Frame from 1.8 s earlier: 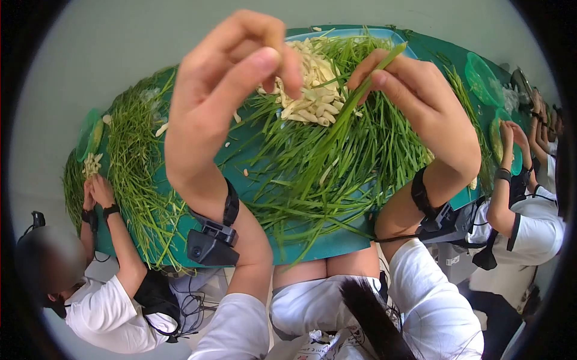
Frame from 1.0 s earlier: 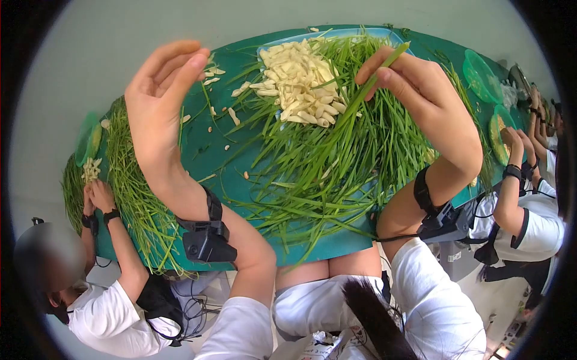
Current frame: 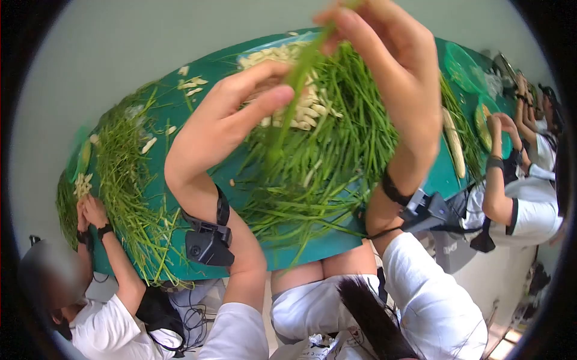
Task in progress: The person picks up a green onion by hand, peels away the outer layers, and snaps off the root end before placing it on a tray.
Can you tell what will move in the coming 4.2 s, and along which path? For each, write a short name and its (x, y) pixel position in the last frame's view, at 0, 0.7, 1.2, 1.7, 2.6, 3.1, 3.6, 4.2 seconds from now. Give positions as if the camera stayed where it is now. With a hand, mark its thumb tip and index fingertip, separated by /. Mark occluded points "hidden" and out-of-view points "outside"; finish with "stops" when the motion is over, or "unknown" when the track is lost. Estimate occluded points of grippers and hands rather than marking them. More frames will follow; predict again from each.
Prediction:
long leafy green onion stalk: (302, 70) (333, 54) (353, 80) (345, 81) (336, 78) (329, 107) (331, 104) (355, 108)
left hand: (283, 77)/(295, 73) (228, 81)/(235, 98) (254, 62)/(260, 71) (283, 83)/(286, 77) (301, 111)/(294, 89) (287, 117)/(281, 91) (290, 108)/(282, 79) (314, 110)/(305, 81)
right hand: (328, 32)/(317, 30) outside/(388, 12) outside/(400, 20) (381, 8)/(359, 26) (384, 6)/(356, 14) (353, 25)/(340, 41) (340, 25)/(337, 41) (352, 17)/(356, 36)

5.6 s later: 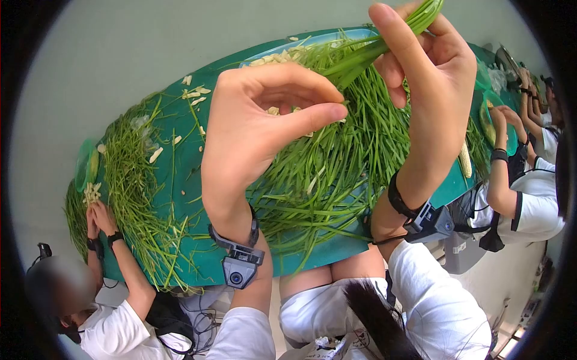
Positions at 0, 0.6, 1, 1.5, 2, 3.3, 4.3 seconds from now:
long leafy green onion stalk: (359, 59) (349, 58) (352, 60) (356, 64) (341, 89) (317, 56) (323, 56)
short green onion leaf piece: hidden hidden hidden (318, 133) (265, 108) (278, 112) (293, 112)
left hand: (332, 115)/(330, 92) (327, 105)/(322, 84) (327, 106)/(323, 90) (327, 113)/(326, 97) (248, 81)/(251, 65) (244, 76)/(253, 68) (263, 79)/(240, 56)
right hand: outside/(388, 17) outside/(378, 14) outside/(376, 16) (390, 9)/(390, 19) (346, 28)/(340, 62) (272, 79)/(285, 76) (275, 82)/(281, 69)

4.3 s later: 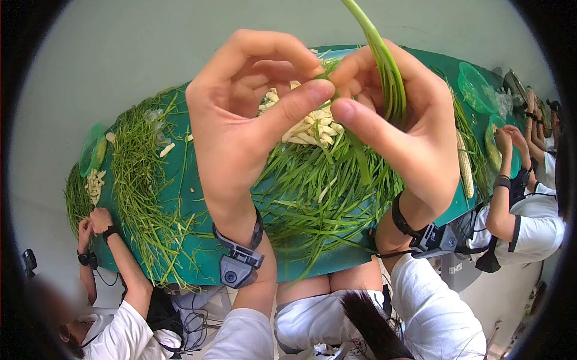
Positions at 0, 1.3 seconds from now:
long leafy green onion stalk: (391, 85) (407, 92)
short green onion leaf piece: (353, 137) (333, 83)
left hand: (324, 95)/(306, 65) (325, 93)/(325, 72)
right hand: (341, 102)/(343, 87) (352, 105)/(352, 78)

